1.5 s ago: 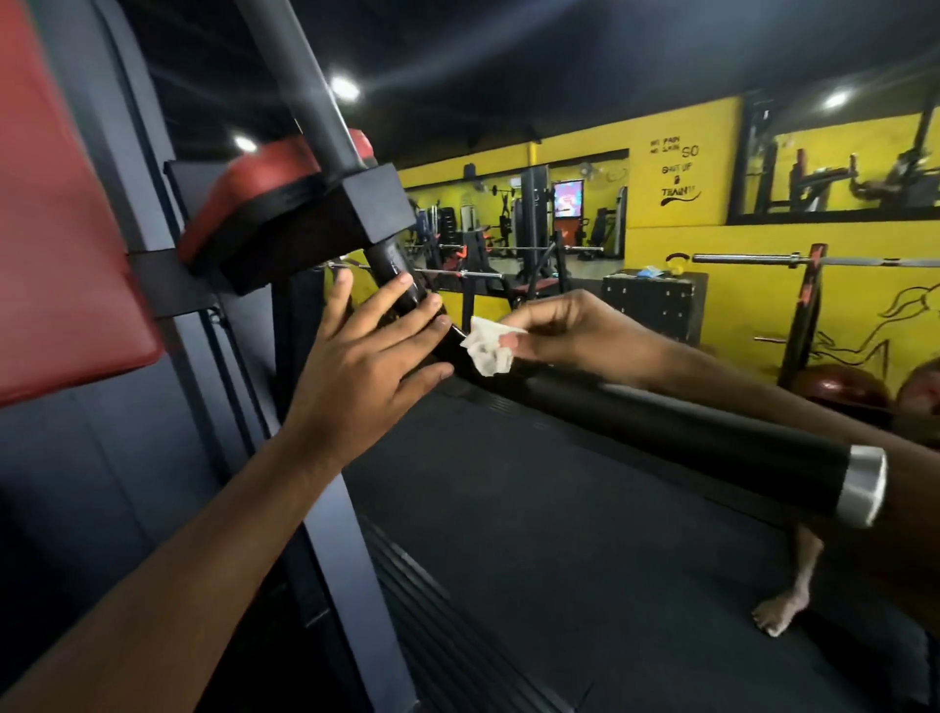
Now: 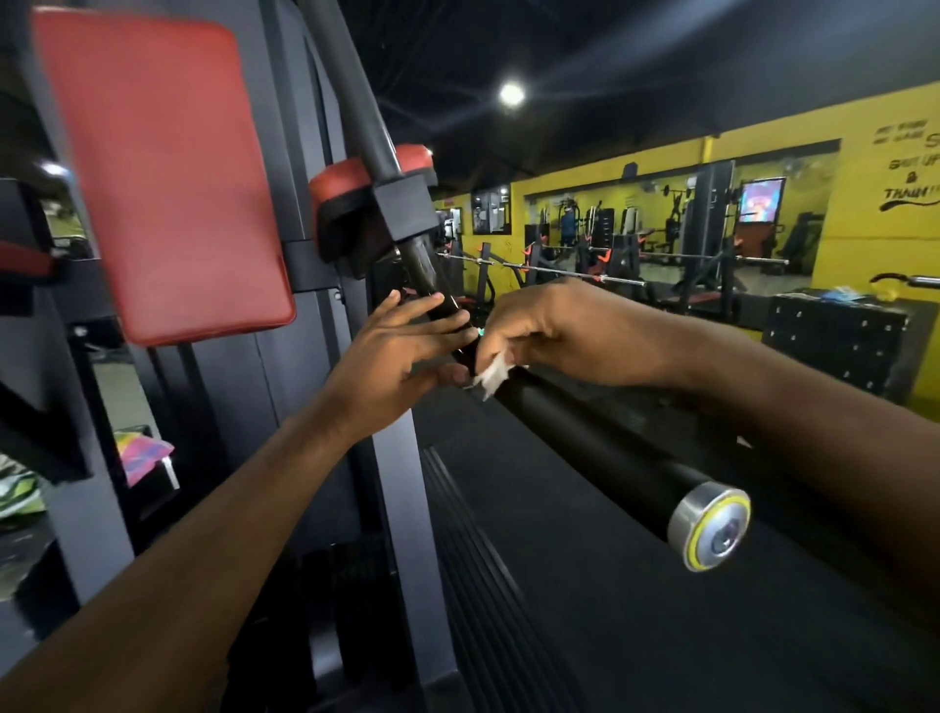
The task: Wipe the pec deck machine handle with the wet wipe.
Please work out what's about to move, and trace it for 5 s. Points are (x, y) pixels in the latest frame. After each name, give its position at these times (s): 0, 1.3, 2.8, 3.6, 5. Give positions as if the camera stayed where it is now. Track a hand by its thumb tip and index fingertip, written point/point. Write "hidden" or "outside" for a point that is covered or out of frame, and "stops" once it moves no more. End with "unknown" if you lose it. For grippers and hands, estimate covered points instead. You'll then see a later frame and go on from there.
white wet wipe: (492, 375) (519, 364) (557, 374) (528, 390) (544, 459)
left hand: (466, 364)/(472, 327) (474, 367)/(477, 325) (479, 372)/(483, 329) (484, 374)/(482, 332) (495, 393)/(490, 341)
right hand: (514, 358)/(485, 358) (533, 360)/(513, 361) (579, 386)/(561, 375) (556, 375)/(516, 388) (551, 460)/(526, 427)

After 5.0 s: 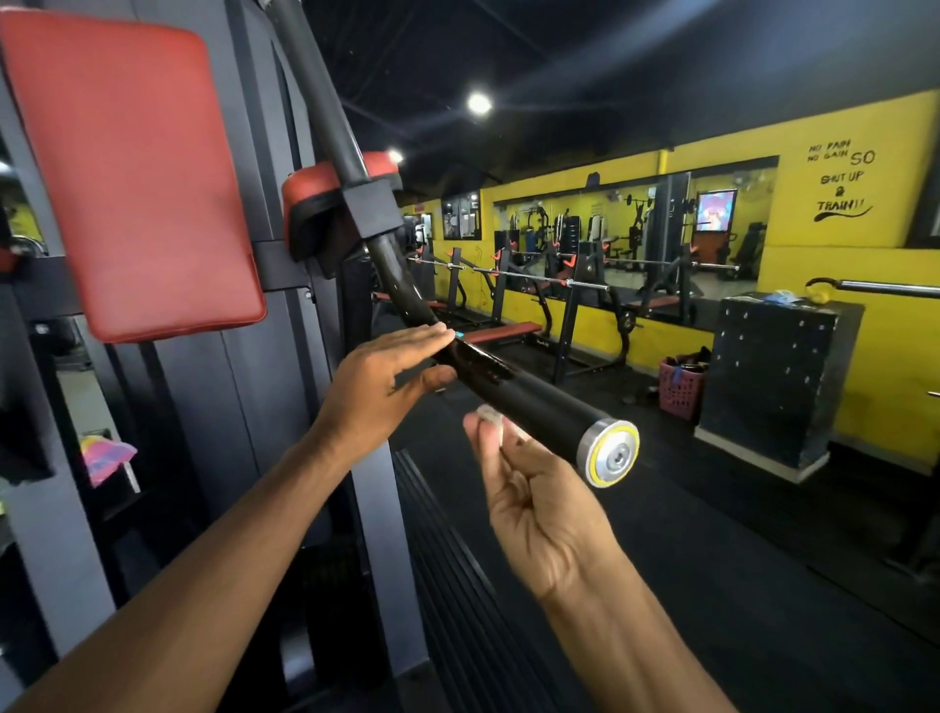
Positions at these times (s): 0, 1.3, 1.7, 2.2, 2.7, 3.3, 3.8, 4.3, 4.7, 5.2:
white wet wipe: (491, 419) (506, 353) (507, 414) (509, 397) (535, 356) (557, 466) (523, 445) (545, 403) (560, 366) (584, 455)
left hand: (451, 369)/(448, 326) (450, 365)/(450, 323) (453, 366)/(451, 329) (457, 368)/(452, 327) (463, 368)/(458, 329) (466, 368)/(457, 327) (469, 376)/(470, 336) (476, 383)/(478, 342) (480, 385)/(485, 342) (490, 385)/(486, 343)
right hand: (495, 417)/(477, 395) (528, 360)/(485, 358) (507, 384)/(476, 418) (537, 390)/(497, 400) (559, 379)/(540, 369) (536, 455)/(505, 429) (527, 492)/(530, 464) (574, 415)/(577, 395) (593, 380)/(596, 407) (555, 459)/(550, 442)

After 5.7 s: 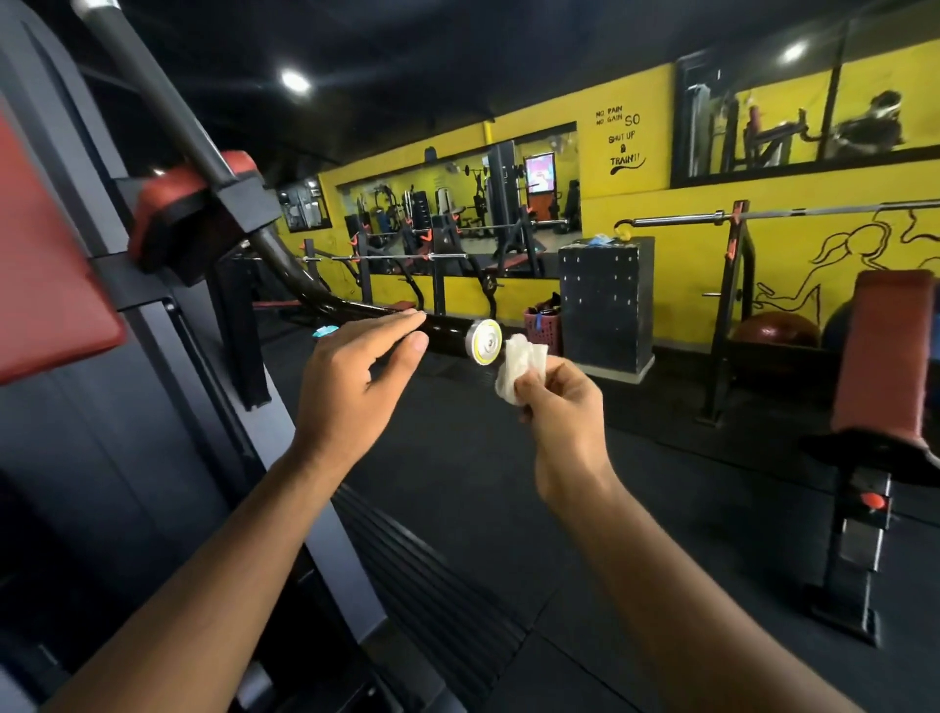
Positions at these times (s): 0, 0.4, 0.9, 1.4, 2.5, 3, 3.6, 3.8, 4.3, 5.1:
white wet wipe: (519, 366) (530, 321) (416, 254) (283, 155) (189, 108) (230, 160) (180, 101) (193, 107) (212, 142) (188, 147)
left hand: (415, 334)/(414, 309) (457, 290)/(439, 279) (385, 225)/(351, 215) (299, 183)/(250, 171) (275, 188)/(221, 171) (276, 195)/(229, 188) (276, 189)/(217, 166) stops
right hand: (523, 377)/(514, 367) (535, 311)/(534, 318) (432, 245)/(423, 237) (305, 150)/(289, 141) (199, 112)/(192, 109) (249, 176)/(228, 168) (202, 111)/(178, 121) (220, 130)/(194, 112) (222, 149)/(216, 146) (192, 140)/(185, 141)

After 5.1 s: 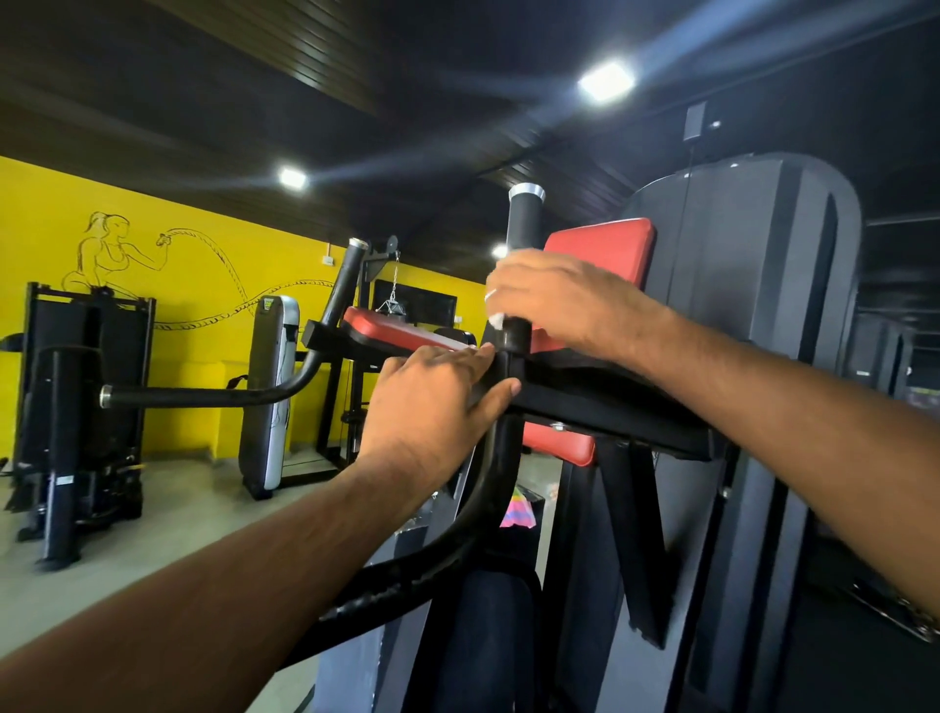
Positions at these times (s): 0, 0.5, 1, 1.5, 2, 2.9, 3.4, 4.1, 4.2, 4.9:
white wet wipe: (495, 312) (502, 244) (544, 236) (547, 236) (492, 276) (497, 227) (533, 223) (547, 214) (548, 212) (497, 233)
right hand: (513, 305)/(493, 306) (509, 261)/(495, 261) (535, 264)/(519, 246) (541, 253)/(538, 245) (520, 258)/(506, 272) (529, 224)/(501, 233) (548, 222)/(537, 240) (543, 218)/(516, 215) (536, 222)/(516, 214) (533, 220)/(508, 223)

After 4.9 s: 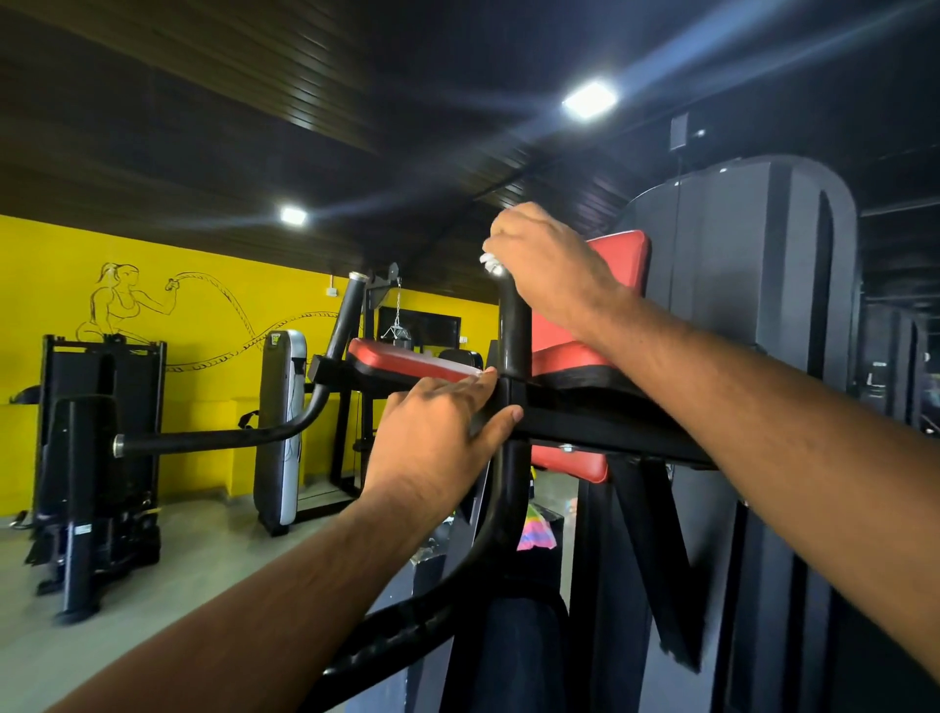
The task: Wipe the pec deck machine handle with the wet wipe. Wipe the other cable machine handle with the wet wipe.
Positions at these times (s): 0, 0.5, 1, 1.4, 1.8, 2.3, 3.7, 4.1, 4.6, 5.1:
white wet wipe: (492, 263) (473, 298) (546, 232) (532, 268) (487, 244) (537, 316) outside outside outside outside
left hand: (516, 404)/(489, 356) (511, 407)/(483, 359) (514, 403)/(491, 355) (509, 402)/(485, 357) (515, 411)/(487, 364) (509, 420)/(497, 379) outside outside outside outside/(934, 474)
right hand: (526, 248)/(502, 252) (496, 277)/(489, 275) (545, 229)/(534, 238) (533, 286)/(510, 283) (503, 244)/(482, 242) (545, 309)/(527, 309) outside outside outside outside

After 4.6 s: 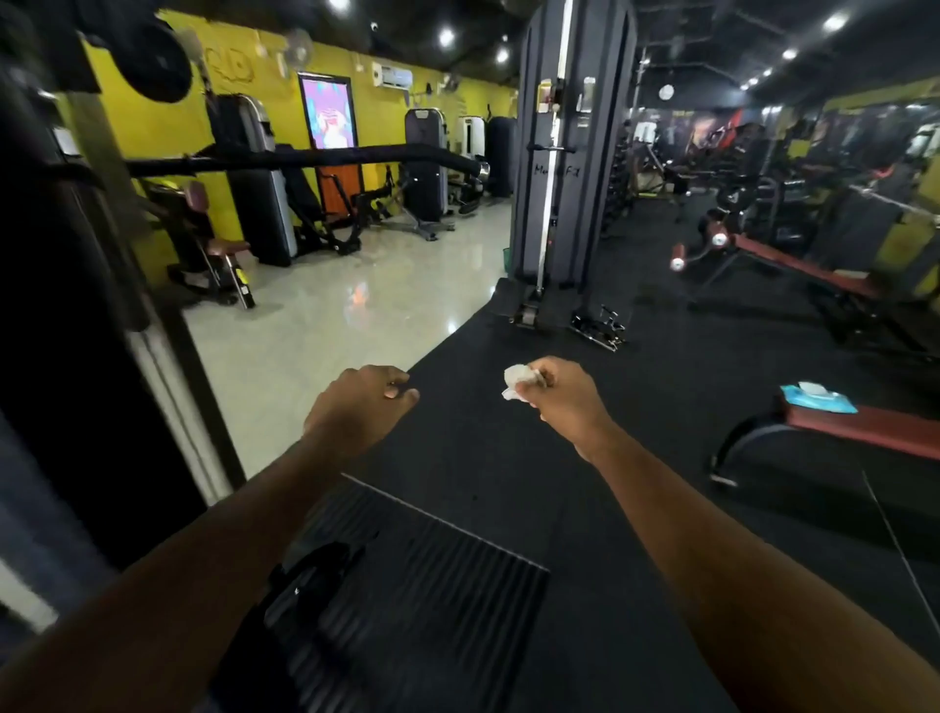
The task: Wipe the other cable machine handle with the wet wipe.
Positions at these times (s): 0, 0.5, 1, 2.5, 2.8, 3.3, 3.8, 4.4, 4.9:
white wet wipe: (520, 381) (535, 237) (500, 183) (479, 193) (474, 203) (457, 225) (457, 233) (474, 221) (465, 237)
black cable pulldown bar: (242, 159) (242, 159) (242, 159) (197, 212) (194, 227) (193, 232) (182, 231) stops
left hand: (421, 387)/(412, 378) (490, 219)/(478, 215) (497, 159)/(480, 148) (488, 204)/(485, 196) (483, 213)/(481, 209) (482, 226)/(478, 224) (483, 233)/(482, 228) (483, 245)/(484, 236) (478, 253)/(477, 251)
right hand: (520, 377)/(519, 383) (529, 234)/(530, 237) (497, 177)/(496, 181) (478, 196)/(475, 188) (475, 208)/(470, 200) (465, 232)/(461, 230) (468, 233)/(463, 245) (482, 227)/(472, 223) (469, 236)/(467, 239)

